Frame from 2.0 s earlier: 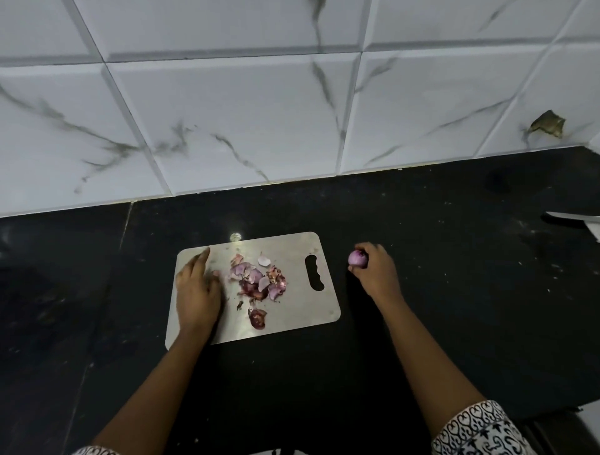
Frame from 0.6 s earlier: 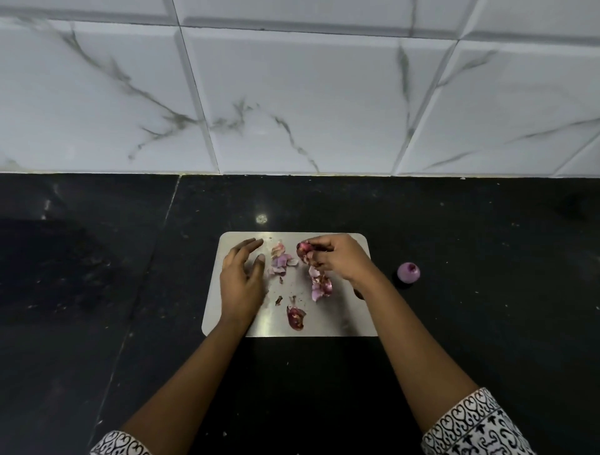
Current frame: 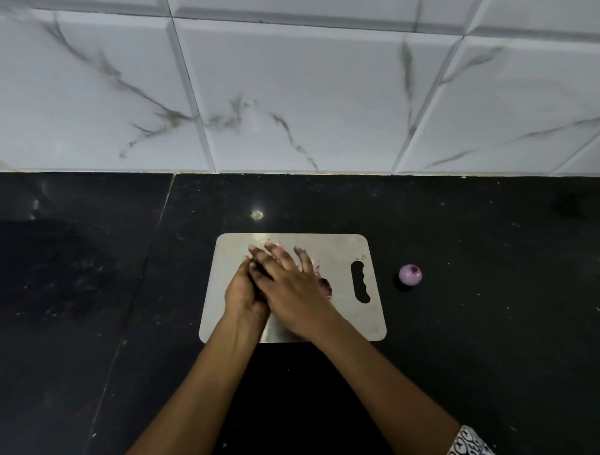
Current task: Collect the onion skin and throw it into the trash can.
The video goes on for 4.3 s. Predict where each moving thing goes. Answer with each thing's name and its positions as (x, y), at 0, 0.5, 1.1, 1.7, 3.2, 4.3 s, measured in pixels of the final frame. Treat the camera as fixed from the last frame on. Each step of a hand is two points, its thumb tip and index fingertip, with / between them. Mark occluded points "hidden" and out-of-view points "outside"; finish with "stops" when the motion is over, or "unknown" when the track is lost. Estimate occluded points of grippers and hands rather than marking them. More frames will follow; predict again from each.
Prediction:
bunch of reddish onion skins: (261, 269) (224, 275) (259, 271) (259, 292) (251, 294) (275, 293)
left hand: (250, 255)/(267, 249) (208, 251)/(220, 259) (245, 247)/(260, 249) (245, 258)/(261, 264) (235, 266)/(242, 280) (265, 272)/(278, 274)
right hand: (261, 284)/(249, 261) (275, 267)/(268, 248) (286, 246)/(283, 237) (263, 288)/(244, 266) (296, 287)/(281, 270) (276, 283)/(269, 276)

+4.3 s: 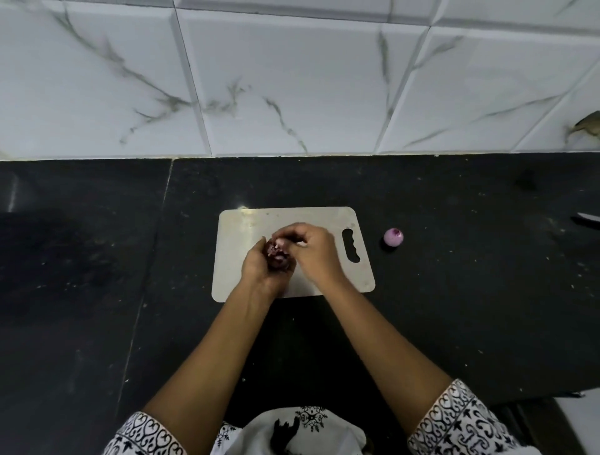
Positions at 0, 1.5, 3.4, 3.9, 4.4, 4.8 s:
bunch of reddish onion skins: (277, 255) (253, 254) hidden (229, 246) (247, 251) (237, 253)
left hand: (268, 237)/(280, 236) (248, 228)/(249, 237) (275, 226)/(279, 237) (232, 233)/(224, 234) (249, 238)/(244, 238) unknown
right hand: (280, 242)/(274, 236) (299, 243)/(293, 228) (251, 254)/(245, 233) (279, 247)/(280, 229) (303, 229)/(300, 227) (242, 264)/(236, 241)

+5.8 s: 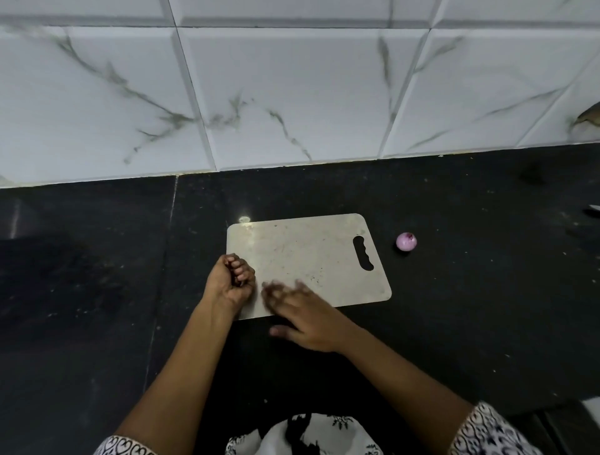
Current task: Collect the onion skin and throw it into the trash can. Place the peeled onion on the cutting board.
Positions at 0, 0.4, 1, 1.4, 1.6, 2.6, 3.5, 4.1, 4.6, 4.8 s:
bunch of reddish onion skins: (237, 273) (239, 274) (238, 269) (273, 273) (329, 288) outside outside stops
left hand: (237, 259)/(230, 262) (243, 264)/(235, 267) (240, 269)/(234, 271) (275, 274)/(275, 283) (341, 299)/(356, 308) outside outside outside outside outside
right hand: (267, 327)/(263, 291) (257, 336)/(264, 297) (302, 289)/(282, 291) (356, 275)/(322, 279) (395, 306)/(365, 295) outside outside outside outside outside

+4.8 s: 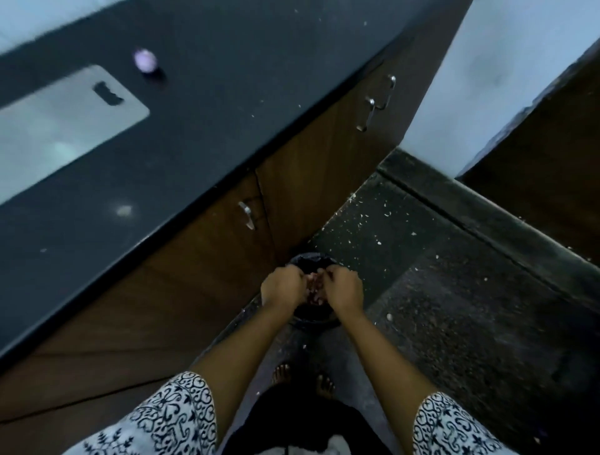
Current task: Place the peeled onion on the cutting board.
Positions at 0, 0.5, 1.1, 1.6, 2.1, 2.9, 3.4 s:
peeled purple onion: (144, 61) (144, 61) (144, 61) (144, 61) (147, 63) (63, 144) (66, 142)
left hand: (306, 272)/(301, 281) (65, 173)/(44, 143) outside (12, 159)/outside (16, 157)/outside (21, 162)/outside (20, 159)/outside
right hand: (324, 269)/(325, 273) (142, 172)/(132, 136) (52, 113)/(59, 91) (72, 131)/(76, 104) (143, 77)/(136, 47) (31, 157)/(55, 128) (90, 126)/(87, 100)

